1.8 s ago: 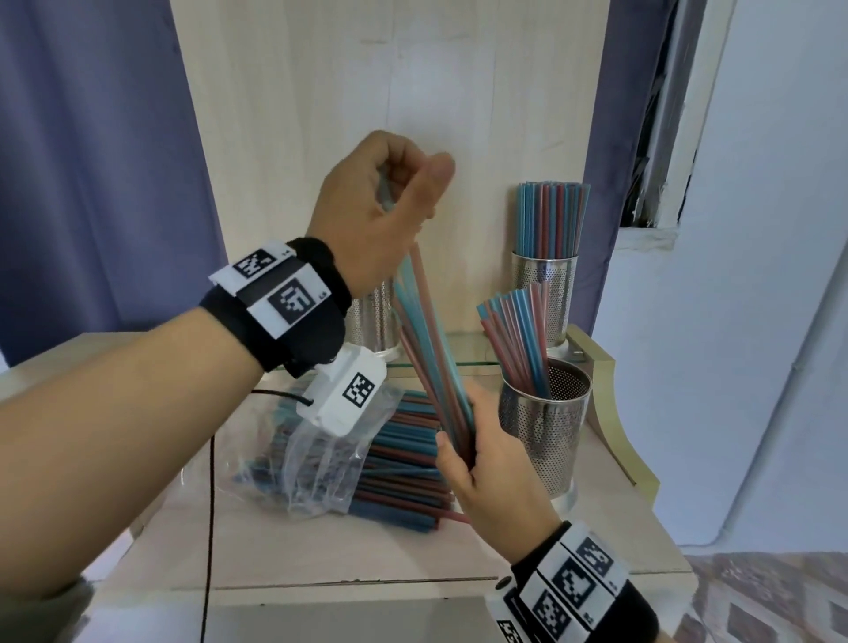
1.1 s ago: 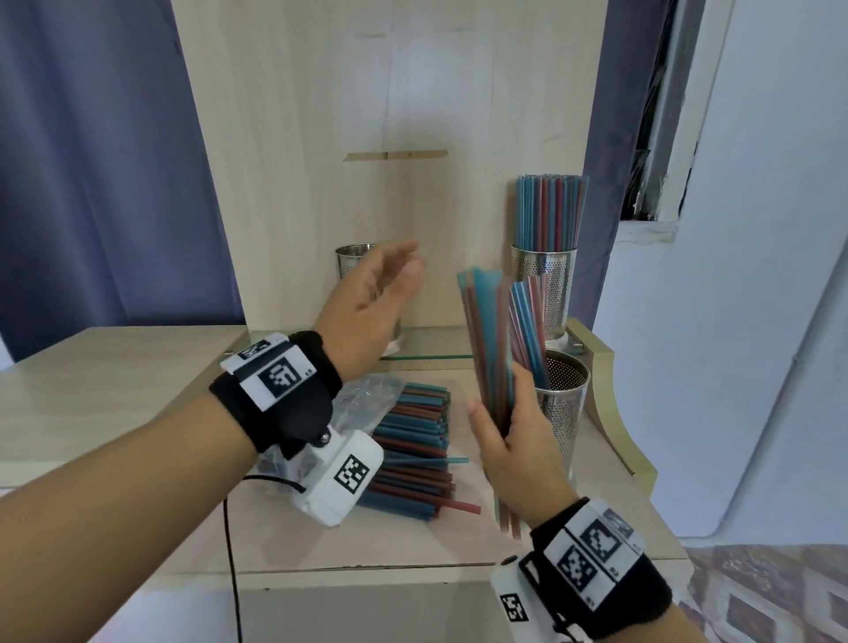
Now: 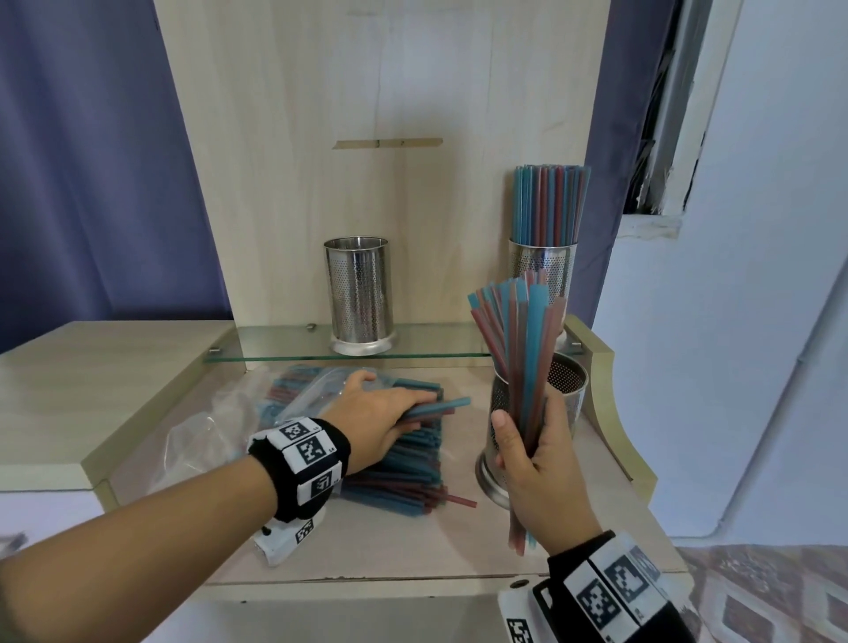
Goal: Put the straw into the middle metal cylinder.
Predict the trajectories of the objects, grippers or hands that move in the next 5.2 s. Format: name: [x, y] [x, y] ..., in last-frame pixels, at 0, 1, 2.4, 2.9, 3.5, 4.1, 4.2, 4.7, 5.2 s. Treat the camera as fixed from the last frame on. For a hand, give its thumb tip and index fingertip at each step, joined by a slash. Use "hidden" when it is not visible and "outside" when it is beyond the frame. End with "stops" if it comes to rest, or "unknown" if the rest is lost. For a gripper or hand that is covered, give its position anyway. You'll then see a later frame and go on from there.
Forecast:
perforated metal cylinder with straws: [556, 398] [556, 398] [556, 398] [556, 398] [556, 398] [556, 398] [556, 398] [556, 398] [551, 434]
bunch of red and blue straws: [527, 404] [449, 348] [501, 403] [517, 405] [470, 347] [463, 361] [466, 361] [656, 273] [584, 267]
left hand: [415, 414]/[438, 385] [427, 272]/[459, 271] [389, 459]/[407, 414] [402, 399]/[417, 380] [457, 288]/[482, 278] [520, 303]/[427, 189] [505, 307]/[469, 236] [522, 391]/[454, 308] [566, 408]/[530, 332]
right hand: [499, 418]/[507, 383] [433, 404]/[466, 320] [469, 431]/[486, 387] [484, 430]/[506, 386] [425, 385]/[457, 328] [439, 423]/[477, 352] [437, 427]/[474, 355] [578, 309]/[605, 278] [541, 303]/[559, 273]

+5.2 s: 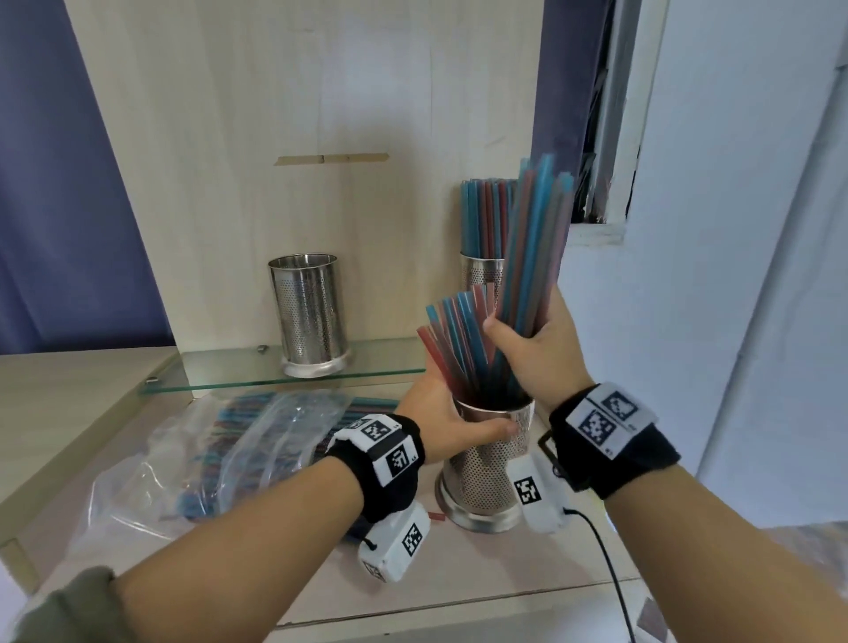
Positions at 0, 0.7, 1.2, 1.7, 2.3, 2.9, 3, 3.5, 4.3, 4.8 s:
bunch of red and blue straws: [526, 281] [499, 345] [479, 342] [493, 348] hidden hidden hidden hidden hidden hidden
bunch of red and blue straws: hidden hidden hidden hidden hidden hidden hidden [380, 452] [340, 336] [367, 339]
left hand: [516, 423]/[481, 346] [513, 429]/[461, 342] [511, 429]/[455, 331] [509, 432]/[456, 320] [398, 453]/[373, 350] [345, 544]/[371, 447] [352, 529]/[374, 444] [366, 455]/[388, 420] [358, 288]/[364, 286] [337, 249]/[261, 154]
right hand: [487, 318]/[503, 288] [480, 367]/[469, 341] [441, 350]/[488, 279] [464, 340]/[464, 337] [471, 441]/[496, 369] [490, 439]/[512, 369] [491, 440]/[512, 370] [491, 439]/[517, 370] [386, 438]/[450, 298] [354, 396]/[360, 373]

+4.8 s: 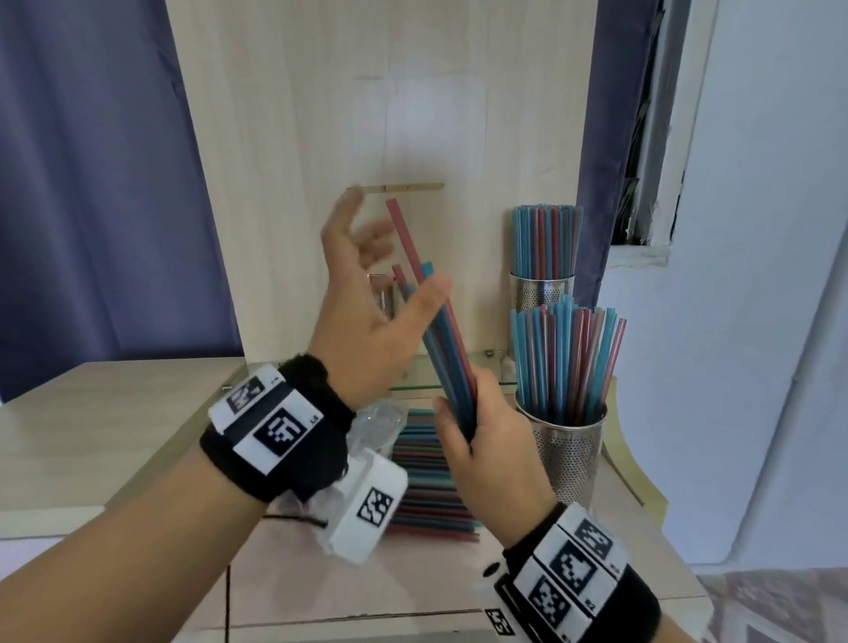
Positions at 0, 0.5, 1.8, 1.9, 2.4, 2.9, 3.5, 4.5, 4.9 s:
perforated metal cylinder with straws: [567, 461] [567, 461] [567, 461] [567, 461] [567, 461] [567, 461] [567, 461] [556, 476] [549, 480]
bunch of red and blue straws: [445, 351] [532, 428] [524, 452] [521, 449] [486, 429] [479, 444] [529, 438] [582, 326] [575, 327]
left hand: [439, 272]/[376, 194] [455, 366]/[452, 362] [442, 337]/[445, 312] [460, 325]/[456, 312] [481, 372]/[505, 390] [533, 396]/[513, 261] [469, 330]/[471, 280] [583, 450]/[508, 354] [570, 455]/[503, 356]
right hand: [434, 402]/[439, 382] [494, 413]/[499, 404] [492, 445]/[492, 434] [481, 441]/[489, 424] [451, 452]/[478, 440] [446, 455]/[460, 455] [478, 429]/[492, 417] [540, 339]/[546, 328] [535, 357]/[599, 287]

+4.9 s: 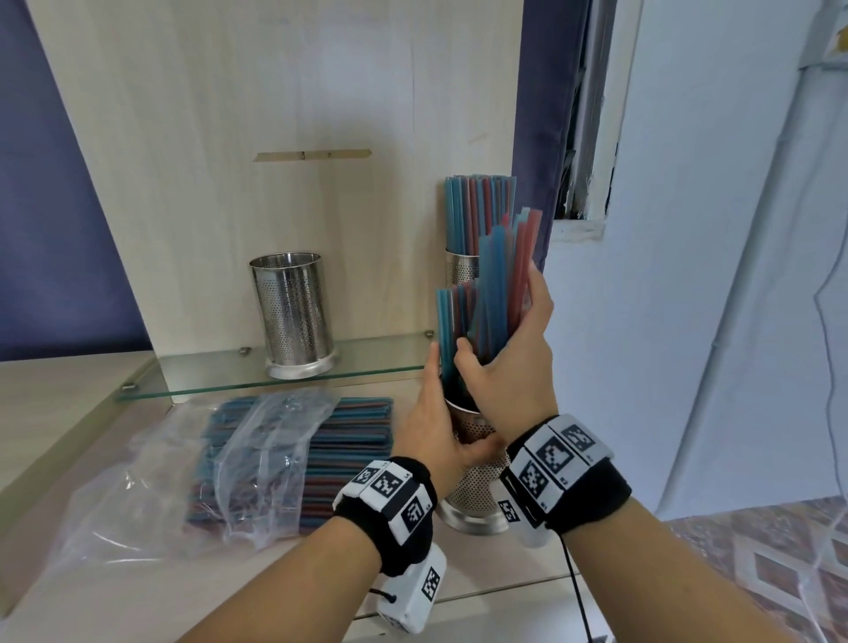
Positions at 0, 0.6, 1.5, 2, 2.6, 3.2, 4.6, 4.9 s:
perforated metal cylinder with straws: [477, 467] [469, 462] [478, 462] [474, 454] [472, 454] [473, 453] [484, 446] [484, 446]
bunch of red and blue straws: [501, 305] [468, 321] hidden hidden hidden hidden hidden hidden
bunch of red and blue straws: hidden hidden hidden hidden hidden [371, 339] [448, 433] [454, 433]
left hand: [500, 438]/[431, 338] [489, 279]/[451, 194] [466, 253]/[441, 211] [348, 481]/[357, 427] [350, 464]/[360, 414] [377, 356]/[375, 328] [365, 424]/[361, 412] [357, 466]/[362, 403]
right hand: [462, 338]/[524, 261] [440, 369]/[458, 325] [453, 431]/[489, 366] [452, 422]/[490, 362] [454, 423]/[493, 363] [456, 424]/[496, 360] [408, 442]/[419, 445] [416, 444]/[424, 448]

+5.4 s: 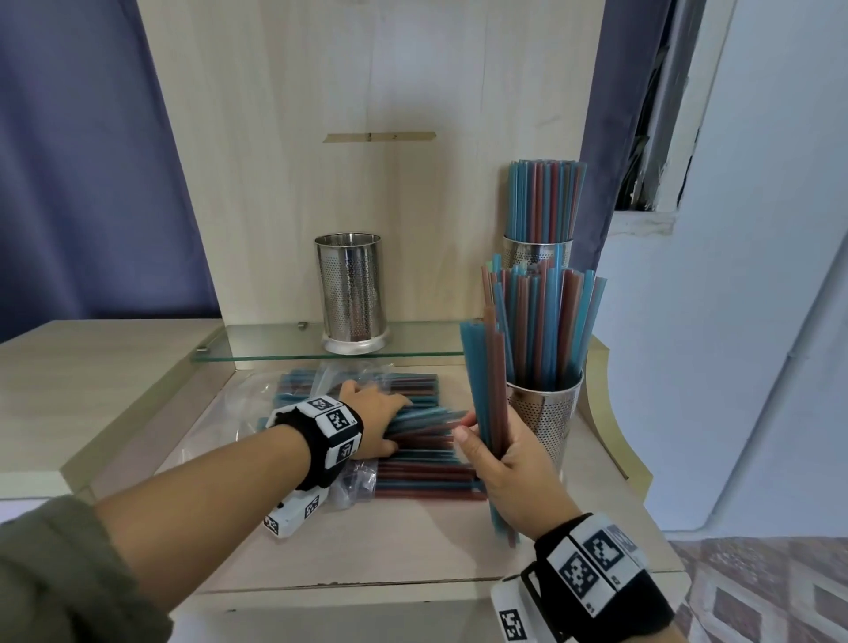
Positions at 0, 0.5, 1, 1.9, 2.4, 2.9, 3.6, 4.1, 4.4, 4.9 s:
perforated metal cylinder with straws: [543, 424] [543, 424] [543, 424] [543, 424] [543, 424] [543, 424] [530, 443] [535, 448] [530, 447] [526, 449]
bunch of red and blue straws: [490, 422] [510, 419] [513, 418] [458, 397] [476, 432] [487, 422] [705, 325] [657, 234] [626, 262] [562, 297]
left hand: [400, 444]/[408, 405] [421, 380]/[410, 375] [455, 313]/[466, 328] [470, 324]/[413, 229] [517, 333]/[535, 330] [507, 350]/[516, 294] [555, 422]/[495, 314] [556, 421]/[522, 346] [558, 421]/[518, 344] [559, 429]/[522, 346]
right hand: [457, 429]/[464, 430] [473, 427]/[480, 428] [451, 449]/[479, 400] [440, 452]/[457, 440] [436, 454]/[456, 435] [447, 445]/[464, 416] [613, 317]/[636, 313] [579, 245]/[596, 239] [559, 278]/[568, 272] [519, 316]/[540, 286]

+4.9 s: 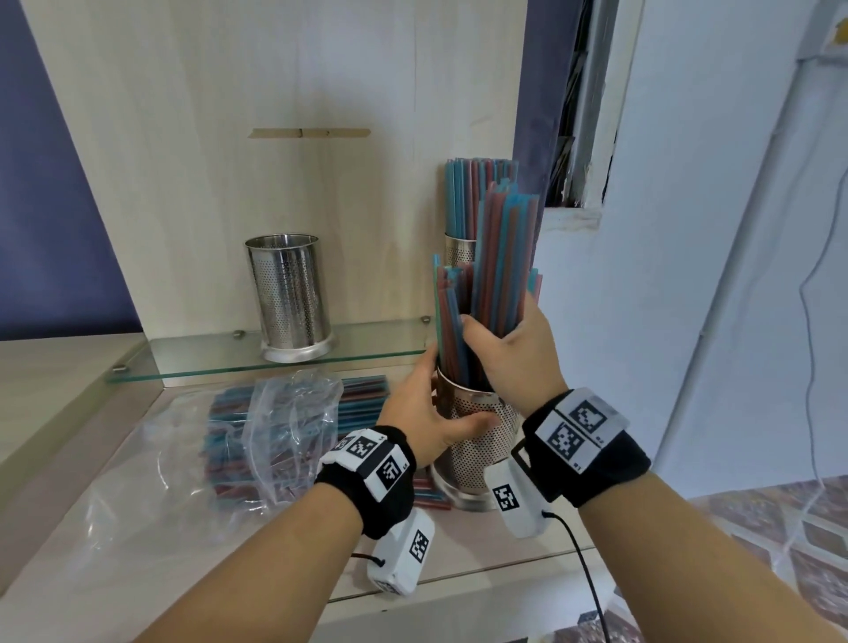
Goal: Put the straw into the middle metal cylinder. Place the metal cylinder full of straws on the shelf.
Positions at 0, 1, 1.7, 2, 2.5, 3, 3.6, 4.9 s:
perforated metal cylinder with straws: [474, 444] [477, 443] [477, 443] [477, 445] [463, 403] [404, 292] [396, 294] [393, 275]
bunch of red and blue straws: [501, 292] [479, 306] hidden hidden hidden hidden hidden hidden
left hand: [505, 421]/[466, 342] [502, 422]/[461, 350] [502, 423]/[463, 345] [444, 440]/[400, 332] [309, 481]/[289, 398] [309, 480]/[288, 406] [313, 483]/[289, 411] [316, 481]/[295, 429]
right hand: [461, 312]/[479, 282] [433, 238]/[438, 189] [481, 312]/[527, 221] [463, 414]/[503, 322] [443, 372]/[484, 313] [375, 266]/[435, 220] [378, 266]/[441, 233] [256, 277]/[313, 234]

